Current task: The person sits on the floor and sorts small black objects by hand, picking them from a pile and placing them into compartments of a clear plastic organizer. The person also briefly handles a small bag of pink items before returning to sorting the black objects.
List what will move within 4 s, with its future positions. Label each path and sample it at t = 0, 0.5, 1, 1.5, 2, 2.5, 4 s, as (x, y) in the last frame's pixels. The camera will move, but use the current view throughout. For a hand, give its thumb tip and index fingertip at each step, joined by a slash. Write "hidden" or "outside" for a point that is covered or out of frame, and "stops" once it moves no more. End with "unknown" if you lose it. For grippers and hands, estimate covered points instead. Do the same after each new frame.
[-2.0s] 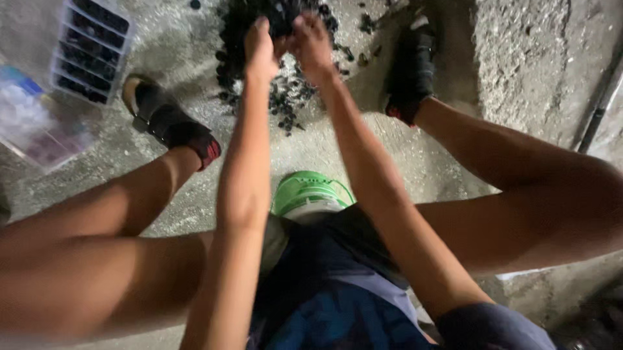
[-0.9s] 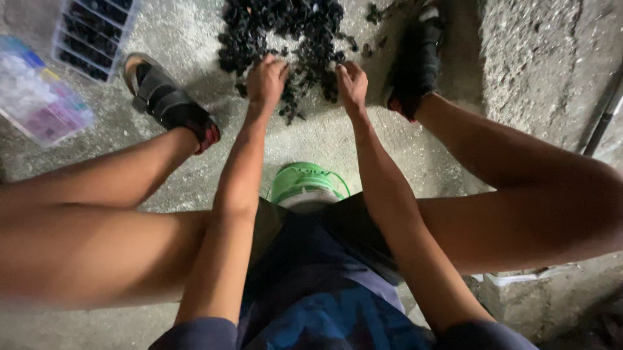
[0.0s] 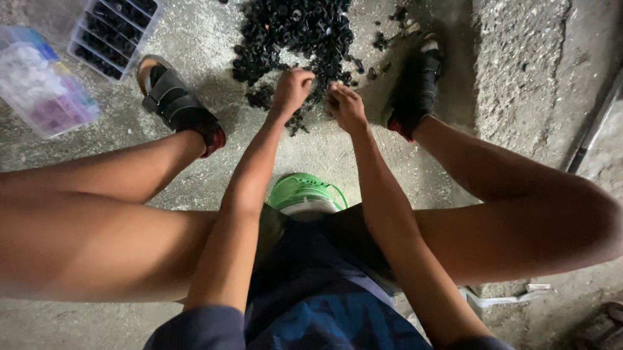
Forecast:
small black plastic clip: hidden hidden hidden hidden hidden (294, 104) (295, 80)
left hand: (319, 70)/(323, 65) (301, 73)/(298, 51) (239, 140)/(237, 134) (215, 138)/(212, 132) (334, 129)/(343, 110) (297, 101)/(296, 92) (308, 82)/(312, 85)
right hand: (325, 68)/(321, 68) (316, 67)/(321, 65) (289, 87)/(288, 95) (286, 94)/(284, 99) (293, 73)/(287, 64) (281, 109)/(282, 104) (316, 82)/(318, 83)

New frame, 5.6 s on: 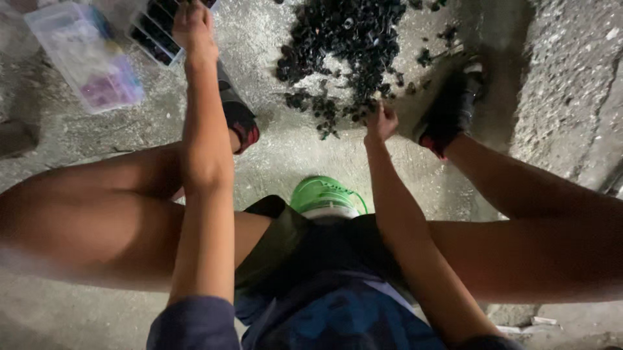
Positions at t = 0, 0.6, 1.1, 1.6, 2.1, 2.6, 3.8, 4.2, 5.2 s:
small black plastic clip: hidden hidden hidden hidden hidden hidden (306, 112) (304, 105) (307, 95)
left hand: outside (332, 85)/(339, 78) (352, 106)/(359, 106) (334, 106)/(343, 105) (325, 113)/(335, 107) (326, 114)/(321, 117) (316, 101)/(314, 99) (318, 98)/(316, 93) (310, 70)/(323, 70)
right hand: (384, 85)/(381, 94) (366, 98)/(365, 96) (379, 101)/(378, 100) (362, 109)/(361, 107) (357, 109)/(357, 107) (366, 98)/(355, 99) (328, 105)/(324, 106) (322, 109)/(318, 107) (300, 82)/(300, 75)

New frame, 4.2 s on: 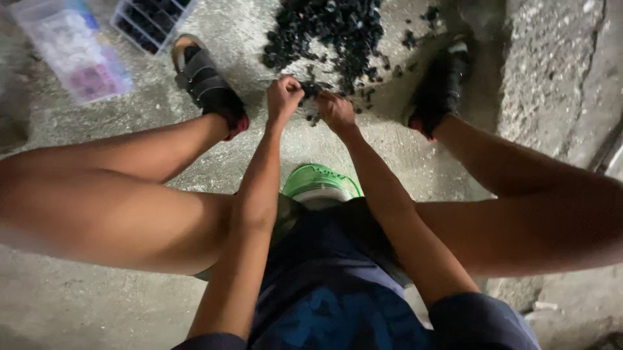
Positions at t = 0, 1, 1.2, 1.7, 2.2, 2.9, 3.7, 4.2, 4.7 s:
small black plastic clip: (293, 89) (294, 75) (293, 74) (241, 33) outside hidden hidden hidden hidden
small black plastic clip: hidden hidden hidden hidden hidden hidden (305, 58) outside outside
left hand: (307, 81)/(304, 76) (296, 50)/(309, 49) (292, 49)/(306, 48) outside outside (297, 61)/(299, 45) (318, 53)/(313, 59) outside outside
right hand: (310, 92)/(307, 90) (287, 61)/(285, 53) (288, 61)/(284, 55) (316, 44)/(313, 38) (352, 29)/(351, 27) (336, 87)/(337, 76) (324, 101)/(329, 89) (329, 85)/(333, 82) (331, 88)/(336, 88)

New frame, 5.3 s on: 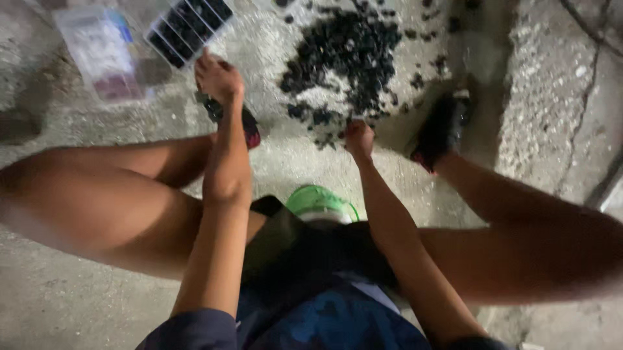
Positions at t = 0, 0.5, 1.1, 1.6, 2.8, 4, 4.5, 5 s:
left hand: (214, 33)/(199, 26) (311, 111)/(316, 94) (323, 116)/(330, 108) (343, 106)/(343, 111) (333, 124)/(329, 126) (331, 105)/(336, 112) (348, 84)/(353, 79) (343, 91)/(338, 95)
right hand: (343, 109)/(343, 120) (345, 132)/(350, 125) (329, 139)/(336, 136) (337, 133)/(341, 136) (345, 124)/(347, 129) (346, 122)/(343, 126) (355, 126)/(354, 127) (362, 118)/(358, 130)

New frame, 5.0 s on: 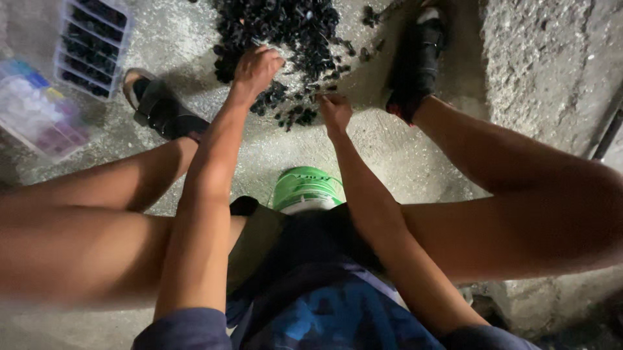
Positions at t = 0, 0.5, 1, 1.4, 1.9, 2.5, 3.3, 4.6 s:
small black push rivet: hidden hidden hidden (248, 97) (246, 107) (246, 85) (251, 65) (299, 182)
left hand: (285, 55)/(282, 61) (287, 64)/(282, 67) (254, 60)/(263, 72) (244, 74)/(252, 68) (248, 88)/(257, 81) (194, 60)/(223, 36) (221, 42)/(244, 12) (288, 191)/(305, 99)
right hand: (314, 81)/(316, 95) (313, 76)/(319, 90) (284, 51)/(283, 53) (279, 45)/(277, 52) (273, 77)/(270, 75) (228, 62)/(224, 69) (249, 51)/(251, 40) (312, 12)/(303, 9)

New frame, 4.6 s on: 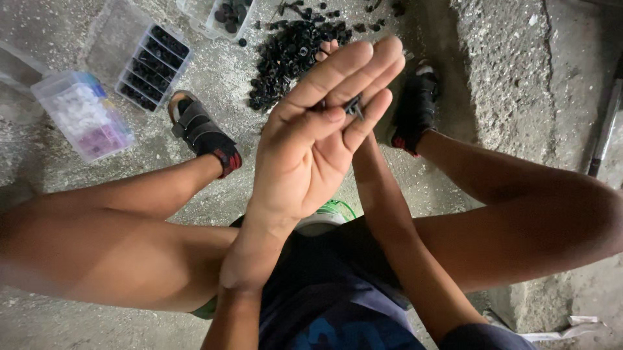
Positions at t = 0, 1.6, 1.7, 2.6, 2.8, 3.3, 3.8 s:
small black push rivet: (352, 106) hidden (153, 48) hidden hidden hidden hidden
right hand: (337, 59)/(330, 57) (318, 48)/(317, 58) (330, 52)/(328, 61) (317, 109)/(323, 106) (319, 110)/(324, 108) (309, 112)/(311, 110) (314, 108)/(320, 106)

